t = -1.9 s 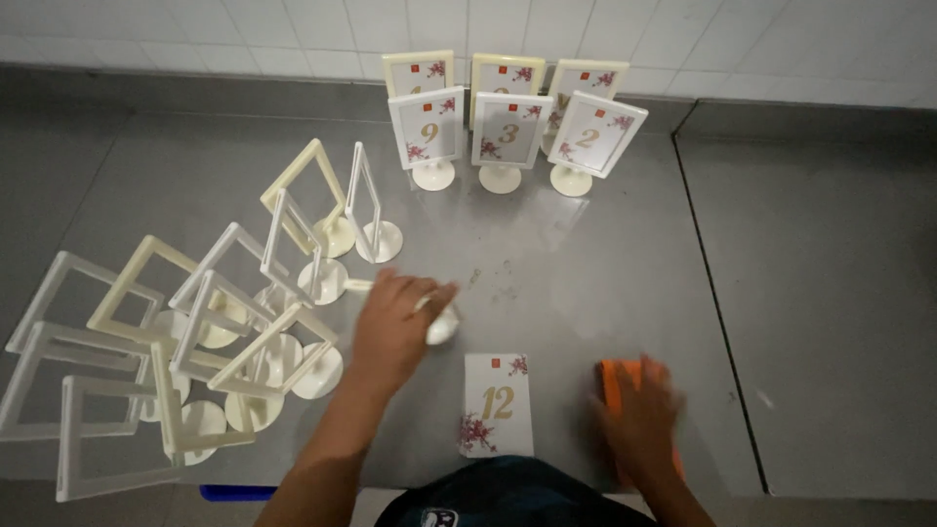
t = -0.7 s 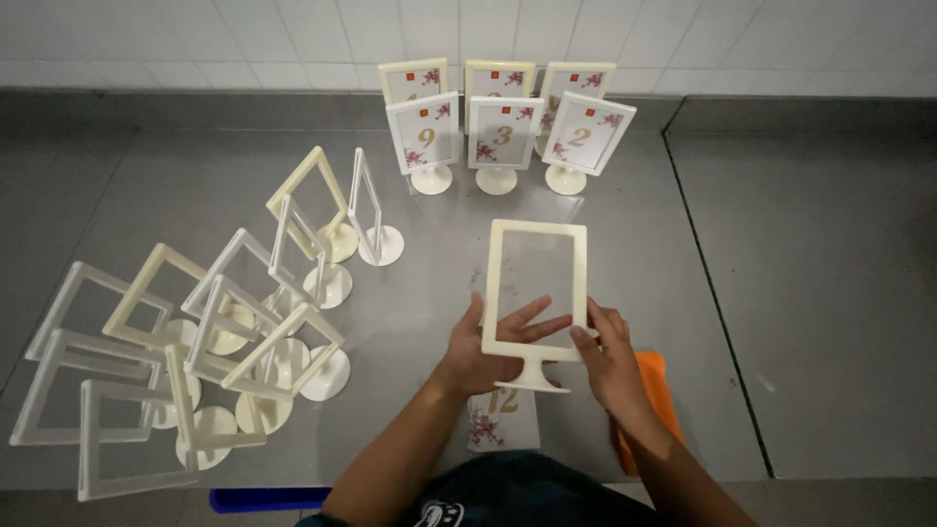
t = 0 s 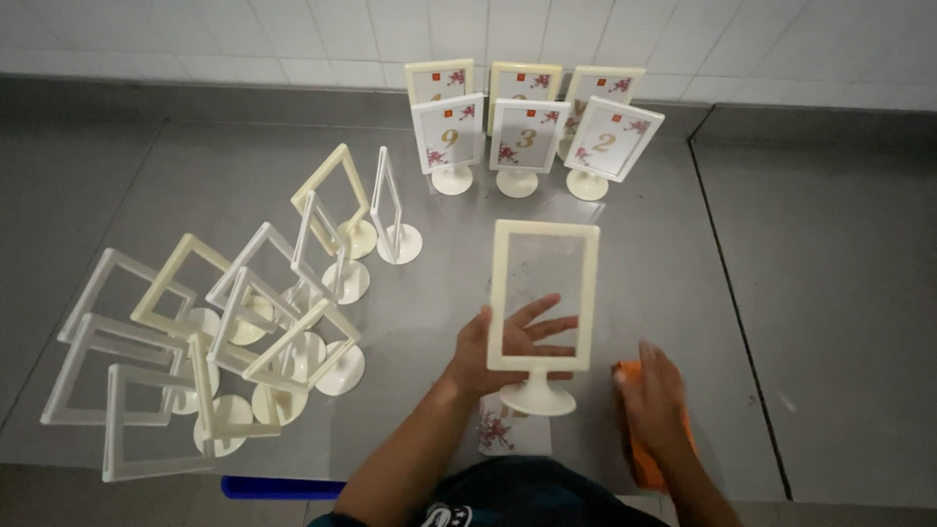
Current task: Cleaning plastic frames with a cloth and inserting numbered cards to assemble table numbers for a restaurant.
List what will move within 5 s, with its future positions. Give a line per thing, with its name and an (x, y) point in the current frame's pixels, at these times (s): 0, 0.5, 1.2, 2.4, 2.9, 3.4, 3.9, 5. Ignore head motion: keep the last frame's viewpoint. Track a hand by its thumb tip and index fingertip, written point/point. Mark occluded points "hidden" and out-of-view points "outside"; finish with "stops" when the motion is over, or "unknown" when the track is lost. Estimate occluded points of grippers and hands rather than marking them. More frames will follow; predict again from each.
cream plastic sign frame with round base: (542, 303) (526, 290) (511, 278) (507, 281) (523, 284) (520, 281) (508, 279) (501, 284)
orange cleaning cloth: (647, 417) (647, 376) (551, 342) (546, 339) (515, 349) (510, 366) (553, 327) (545, 327)
left hand: (481, 304)/(558, 299) (470, 300)/(542, 281) (451, 271)/(534, 271) (455, 275)/(524, 273) (471, 279)/(535, 281) (469, 277)/(531, 277) (459, 274)/(526, 272) (450, 278)/(523, 276)
right hand: (614, 371)/(639, 343) (654, 369)/(657, 347) (568, 369)/(549, 349) (562, 364)/(542, 347) (535, 376)/(514, 360) (539, 388)/(515, 372) (577, 356)/(556, 329) (565, 352)/(543, 335)

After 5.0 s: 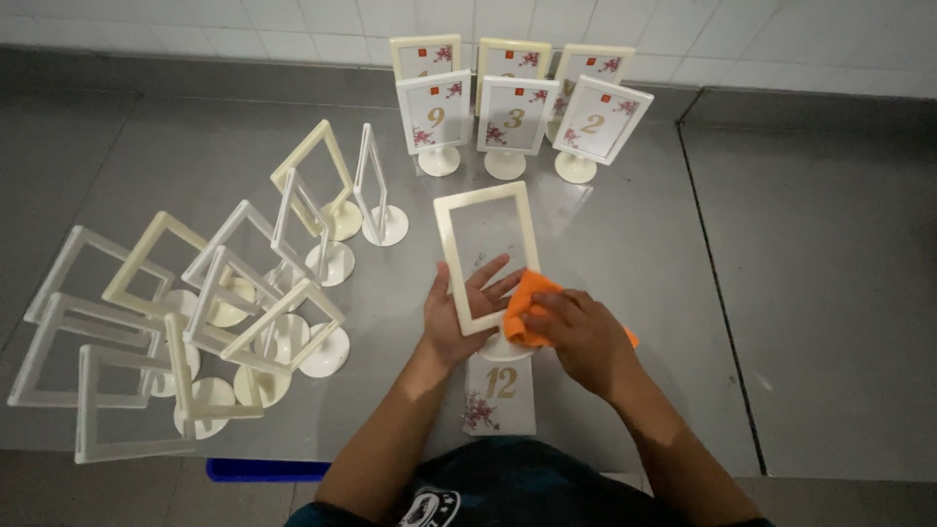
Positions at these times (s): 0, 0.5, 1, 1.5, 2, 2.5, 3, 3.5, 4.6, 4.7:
cream plastic sign frame with round base: (488, 265) (488, 266) (500, 269) (518, 278) (506, 274) (491, 262) (520, 284) stops
orange cleaning cloth: (531, 309) (527, 313) (549, 271) (571, 250) (562, 262) (536, 299) (527, 219) (531, 224) (563, 226) (536, 228)
left hand: (437, 259)/(510, 258) (438, 259)/(511, 258) (446, 258)/(517, 258) (463, 262)/(531, 268) (450, 260)/(519, 264) (437, 246)/(510, 248) (474, 263)/(542, 275) (479, 271)/(540, 282) (462, 266)/(527, 271) (472, 267)/(535, 277)
right hand: (551, 334)/(530, 317) (546, 337)/(522, 321) (570, 298)/(548, 263) (589, 277)/(574, 236) (583, 286)/(567, 251) (557, 336)/(539, 301) (535, 249)/(521, 219) (549, 253)/(535, 225) (575, 256)/(562, 222) (552, 258)/(539, 227)

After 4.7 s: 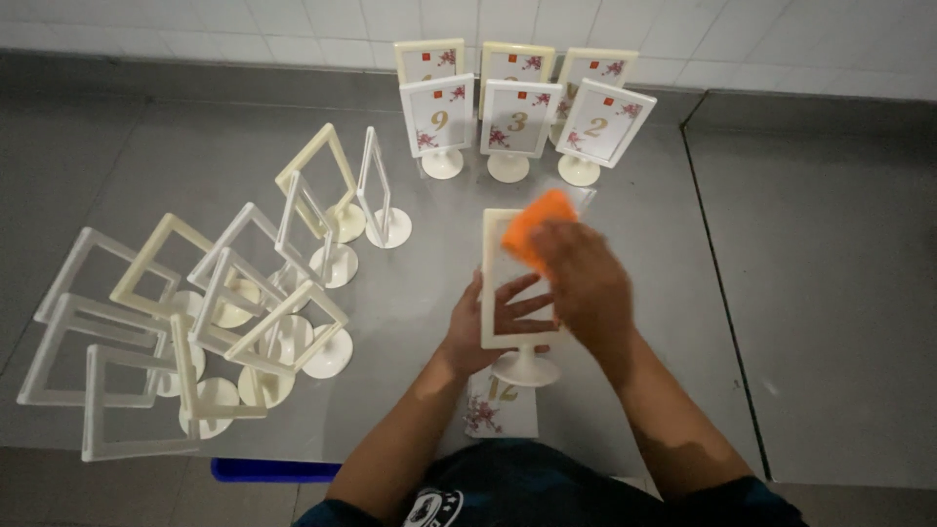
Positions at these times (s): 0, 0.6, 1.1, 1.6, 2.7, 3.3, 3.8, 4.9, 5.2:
cream plastic sign frame with round base: (523, 285) (521, 290) (517, 280) (508, 276) (526, 272) (517, 269) (503, 267) (520, 272) (515, 280)
orange cleaning cloth: (539, 231) (537, 240) (483, 331) (475, 326) (484, 301) (484, 305) (512, 325) (504, 343) (549, 333)
left hand: (475, 270)/(538, 280) (476, 273)/(537, 281) (462, 266)/(526, 272) (454, 264)/(519, 266) (467, 264)/(532, 268) (461, 260)/(517, 253) (445, 255)/(508, 249) (463, 263)/(526, 264) (460, 265)/(525, 271)
right hand: (555, 261)/(541, 230) (557, 271)/(541, 237) (495, 362)/(474, 331) (487, 367)/(471, 327) (495, 341)/(479, 306) (497, 347)/(477, 309) (528, 349)/(503, 341) (521, 366)/(500, 350) (576, 372)/(551, 338)

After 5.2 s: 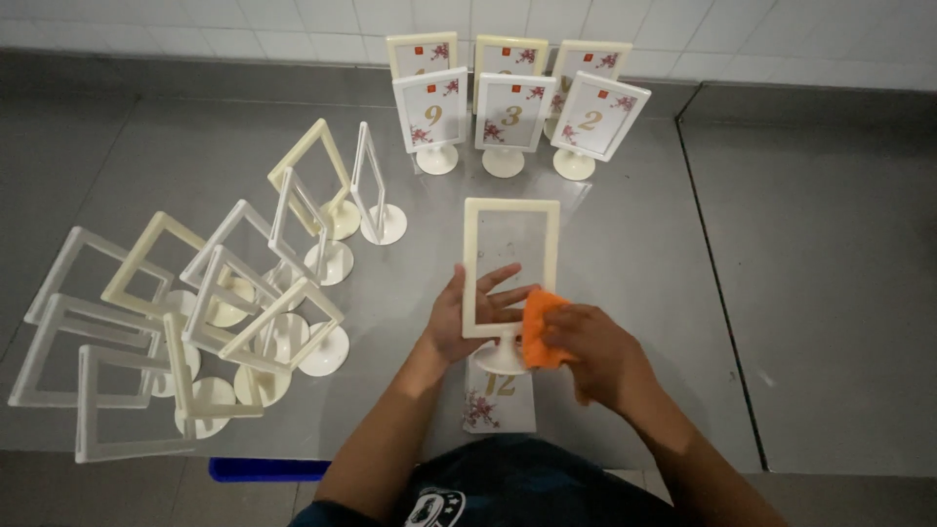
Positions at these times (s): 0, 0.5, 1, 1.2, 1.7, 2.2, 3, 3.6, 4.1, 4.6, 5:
cream plastic sign frame with round base: (509, 275) (469, 267) (489, 267) (499, 239) (495, 250) stops
orange cleaning cloth: (545, 328) (616, 342) (621, 341) (621, 341) (621, 341) (621, 341) (621, 341) (619, 345) (486, 319) (476, 336) (490, 312)
clear plastic sheet: hidden hidden hidden hidden hidden (500, 377) (491, 342) (474, 323) (484, 319) stops
left hand: (455, 261)/(520, 267) (418, 260)/(484, 255) (438, 263)/(489, 265) (459, 261)/(460, 255) (466, 276)/(447, 253) (489, 366)/(475, 325) (453, 305)/(501, 300) (431, 284)/(485, 261) (447, 283)/(497, 258) (442, 275)/(493, 252) (449, 280)/(497, 258)
right hand: (573, 367)/(547, 333) (584, 352)/(608, 320) (526, 296)/(519, 287) (532, 265)/(528, 258) (525, 268)/(530, 252) (517, 361)/(520, 328) (532, 300)/(532, 294) (595, 347)/(605, 309) (494, 353)/(475, 325) (490, 361)/(471, 339) (505, 344)/(492, 307)

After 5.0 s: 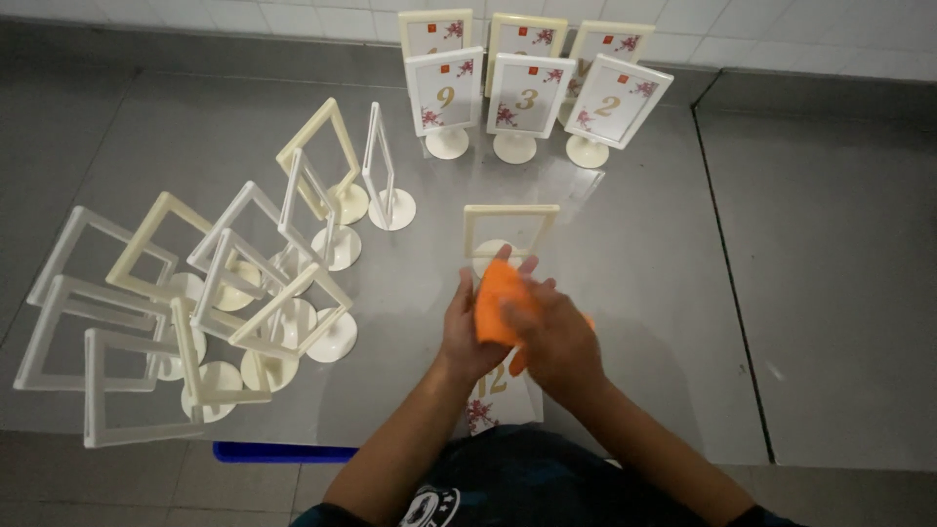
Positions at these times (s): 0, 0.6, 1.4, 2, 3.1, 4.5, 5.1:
orange cleaning cloth: (505, 305) (508, 290) (542, 258) (535, 273) (516, 312) (528, 254) (529, 237)
left hand: (461, 269)/(510, 248) (471, 275)/(521, 262) (475, 275)/(519, 263) (469, 266)/(518, 247) (465, 271)/(510, 248) (477, 256)/(529, 238) (473, 254)/(529, 244)
right hand: (516, 336)/(506, 299) (515, 320)/(492, 285) (543, 282)/(546, 239) (544, 294)/(539, 253) (522, 343)/(516, 305) (541, 294)/(530, 249) (537, 267)/(529, 231)

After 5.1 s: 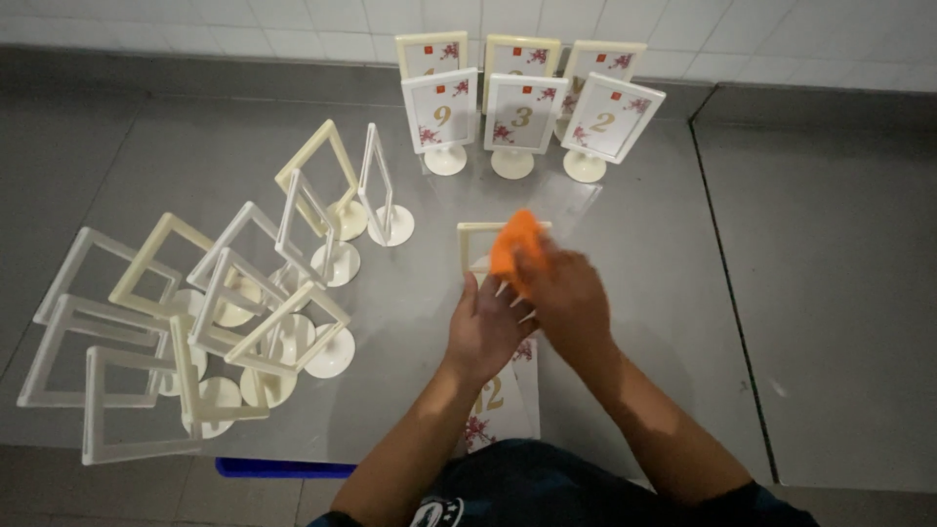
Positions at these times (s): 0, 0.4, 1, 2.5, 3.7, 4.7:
orange cleaning cloth: (520, 252) (501, 272) (518, 277) (625, 336) (506, 308) (499, 295)
clear plastic sheet: (496, 310) (493, 309) (492, 306) (518, 299) (498, 303) (493, 304)
left hand: (467, 268)/(522, 258) (473, 267)/(520, 253) (456, 267)/(506, 242) (493, 280)/(490, 247) (457, 260)/(521, 243) (456, 265)/(508, 243)
right hand: (530, 281)/(521, 246) (518, 295)/(496, 266) (533, 301)/(526, 270) (566, 317)/(576, 280) (515, 355)/(517, 310) (515, 331)/(502, 289)

